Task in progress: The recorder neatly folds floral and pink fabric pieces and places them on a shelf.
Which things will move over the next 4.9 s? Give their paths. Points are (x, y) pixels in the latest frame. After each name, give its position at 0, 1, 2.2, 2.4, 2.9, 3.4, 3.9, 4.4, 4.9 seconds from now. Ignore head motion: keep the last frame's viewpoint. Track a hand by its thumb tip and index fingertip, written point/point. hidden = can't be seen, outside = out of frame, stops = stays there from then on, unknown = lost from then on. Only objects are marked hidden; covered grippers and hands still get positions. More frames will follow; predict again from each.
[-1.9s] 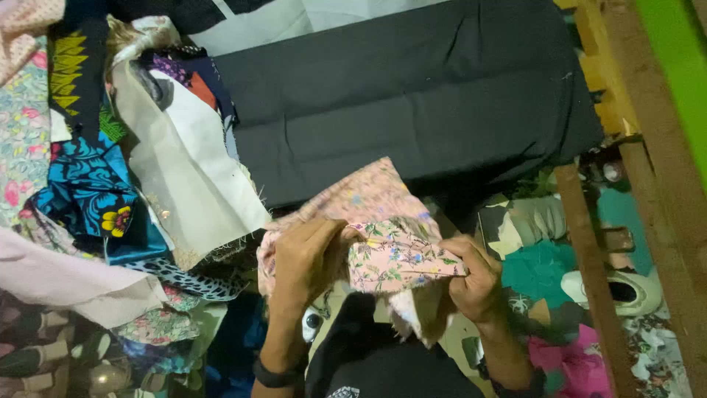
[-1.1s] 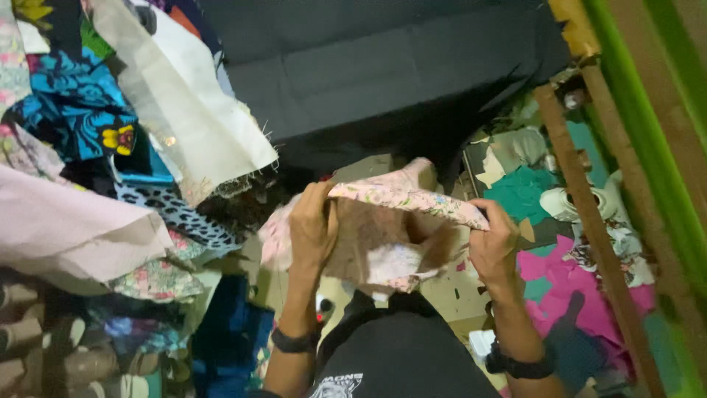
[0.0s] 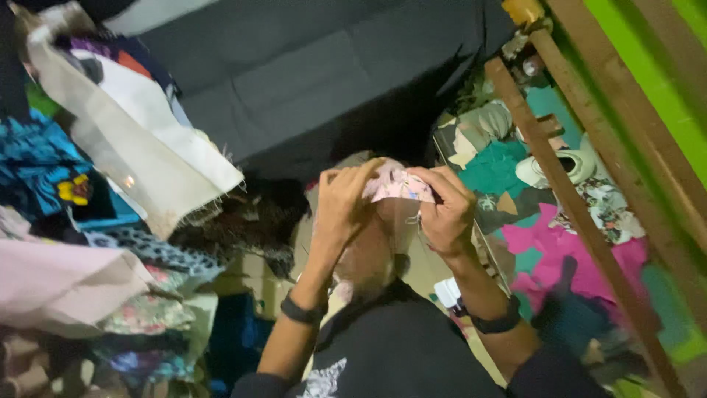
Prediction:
pink floral fabric piece: (381, 216) (408, 195) (387, 193) (382, 204) (396, 185) (409, 185) (426, 191) (425, 195) (423, 183)
left hand: (378, 204)/(378, 160) (378, 173)/(380, 162) (373, 168)/(374, 161) (387, 184)/(383, 175) (388, 197)/(376, 175) (348, 175)/(344, 165) (406, 202)/(396, 173) (357, 164)/(357, 156) (363, 168)/(369, 161)
right hand: (426, 186)/(414, 168) (449, 190)/(444, 171) (409, 187)/(433, 143) (403, 193)/(399, 174) (437, 158)/(432, 150) (474, 165)/(466, 153) (462, 167)/(452, 156) (478, 168)/(477, 157) (487, 163)/(500, 138)

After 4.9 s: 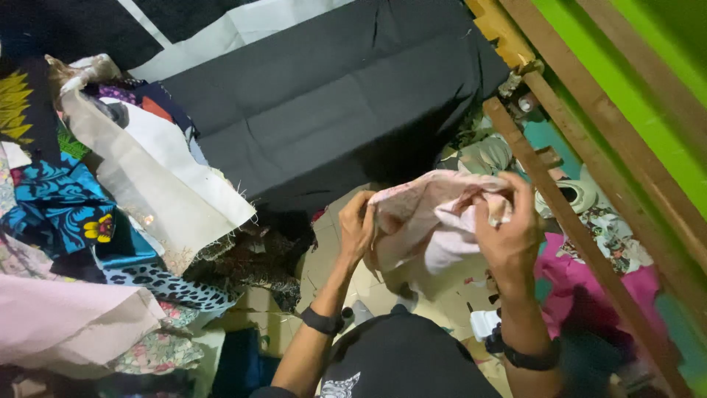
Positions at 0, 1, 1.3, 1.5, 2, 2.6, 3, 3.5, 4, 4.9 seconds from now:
pink floral fabric piece: (431, 221) (412, 225) (414, 213) (420, 213) (419, 219) (384, 228) (413, 253) (398, 251) (402, 227) (393, 246)
left hand: (374, 206)/(379, 199) (334, 213)/(336, 205) (381, 222)/(383, 213) (389, 228)/(382, 219) (339, 228)/(338, 214) (383, 236)/(353, 201) (372, 225)/(378, 213) (390, 232)/(392, 215) (342, 218)/(339, 216) (388, 218)/(375, 221)
right hand: (489, 203)/(500, 181) (460, 201)/(474, 170) (407, 231)/(413, 185) (410, 221)/(410, 203) (447, 195)/(455, 170) (419, 216)/(415, 207) (489, 231)/(486, 224) (398, 243)/(406, 202) (461, 210)/(458, 194) (392, 247)/(395, 198)

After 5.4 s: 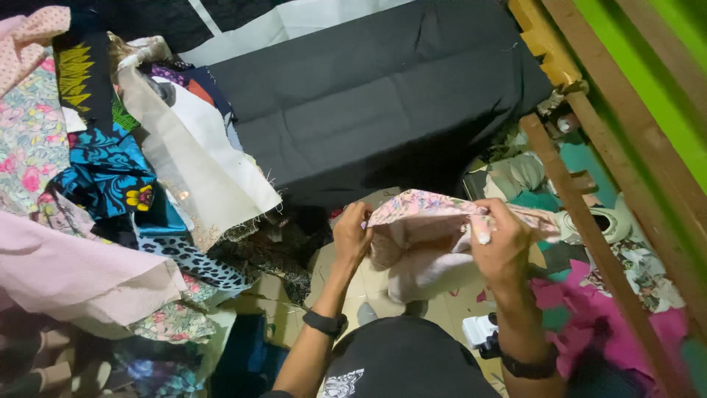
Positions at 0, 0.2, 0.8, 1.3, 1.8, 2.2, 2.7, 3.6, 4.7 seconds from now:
pink floral fabric piece: (429, 234) (430, 227) (437, 242) (409, 225) (408, 232) (420, 229) (426, 242) (412, 234) (408, 255)
left hand: (368, 224)/(369, 210) (367, 216)/(370, 206) (387, 225)/(390, 215) (356, 216)/(357, 201) (362, 230)/(369, 215) (336, 219)/(340, 207) (398, 231)/(399, 216) (391, 211)/(393, 200) (398, 225)/(406, 207)
right hand: (471, 214)/(474, 206) (481, 202)/(491, 183) (456, 223)/(453, 210) (429, 226)/(452, 173) (446, 220)/(446, 208) (474, 209)/(475, 194) (415, 225)/(413, 214) (443, 212)/(441, 205) (428, 221)/(431, 191)

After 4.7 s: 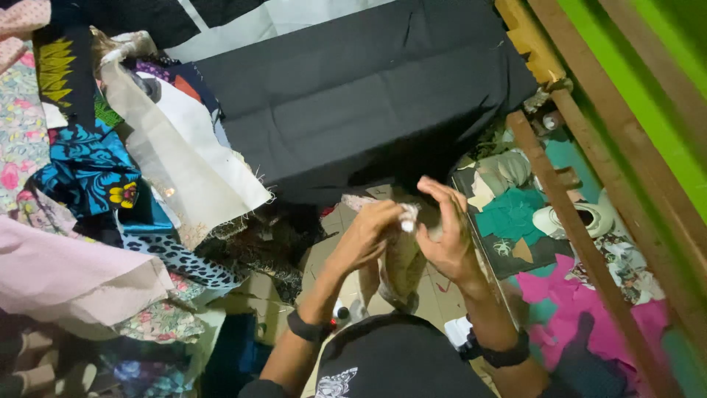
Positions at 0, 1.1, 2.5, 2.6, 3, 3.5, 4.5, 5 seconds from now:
pink floral fabric piece: (400, 252) (394, 254) (381, 211) (379, 211) (381, 214) (403, 226) (391, 223) (382, 225)
left hand: (390, 223)/(398, 204) (346, 222)/(341, 183) (303, 225)/(269, 189) (322, 238)/(288, 190) (329, 220)/(328, 211) (395, 235)/(389, 212) (371, 223)/(375, 204) (370, 220)/(371, 205)
right hand: (420, 218)/(423, 189) (413, 218)/(409, 212) (481, 210)/(481, 200) (465, 209)/(463, 203) (439, 210)/(441, 220) (417, 214)/(413, 206) (425, 249)/(420, 235) (410, 235)/(410, 224)

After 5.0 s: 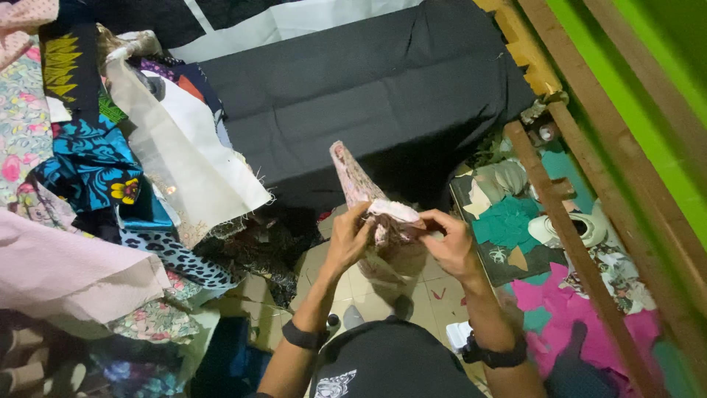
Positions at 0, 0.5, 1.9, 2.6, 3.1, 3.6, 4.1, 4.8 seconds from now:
pink floral fabric piece: (384, 223) (390, 241) (410, 210) (397, 233) (370, 243) (362, 241) (356, 213) (353, 85)
left hand: (372, 218)/(373, 203) (391, 227)/(394, 207) (393, 222)/(394, 208) (358, 241)/(381, 229) (312, 221)/(326, 205) (267, 216)/(271, 192) (262, 197)/(262, 184) (287, 54)/(284, 49)
right hand: (412, 233)/(412, 222) (418, 229)/(416, 217) (408, 231)/(407, 217) (419, 237)/(420, 210) (446, 252)/(442, 240) (454, 239)/(460, 208) (459, 190)/(460, 177) (407, 52)/(403, 40)

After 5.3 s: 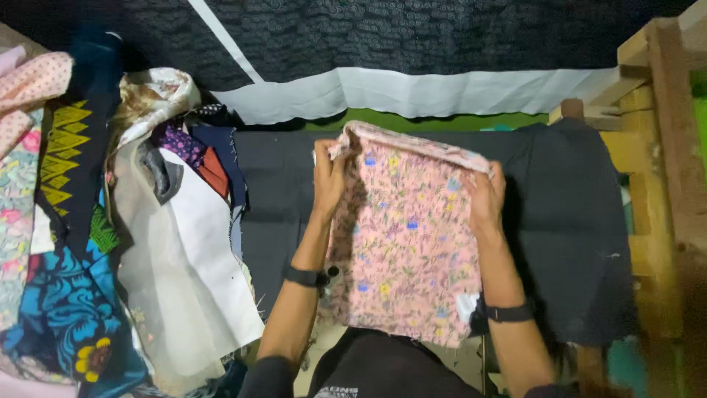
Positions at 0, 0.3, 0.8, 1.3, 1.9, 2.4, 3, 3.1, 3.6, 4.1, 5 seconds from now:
pink floral fabric piece: (403, 234) (399, 211) (390, 205) (394, 216) (397, 238) (398, 255) (398, 242) (398, 247) (398, 274) (385, 344) outside
left hand: (339, 153)/(336, 142) (340, 120)/(337, 114) (372, 192)/(357, 159) (393, 265)/(386, 233) (367, 333)/(363, 305) (336, 346)/(319, 335) (342, 355)/(340, 335) (341, 360)/(340, 340) (337, 389)/(338, 381) outside outside
right hand: (476, 168)/(473, 165) (460, 137)/(459, 131) (414, 190)/(419, 165) (398, 262)/(399, 232) (413, 337)/(416, 309) (433, 359)/(448, 349) (435, 341)/(449, 329) (435, 347)/(452, 333) (433, 383)/(431, 372) outside outside

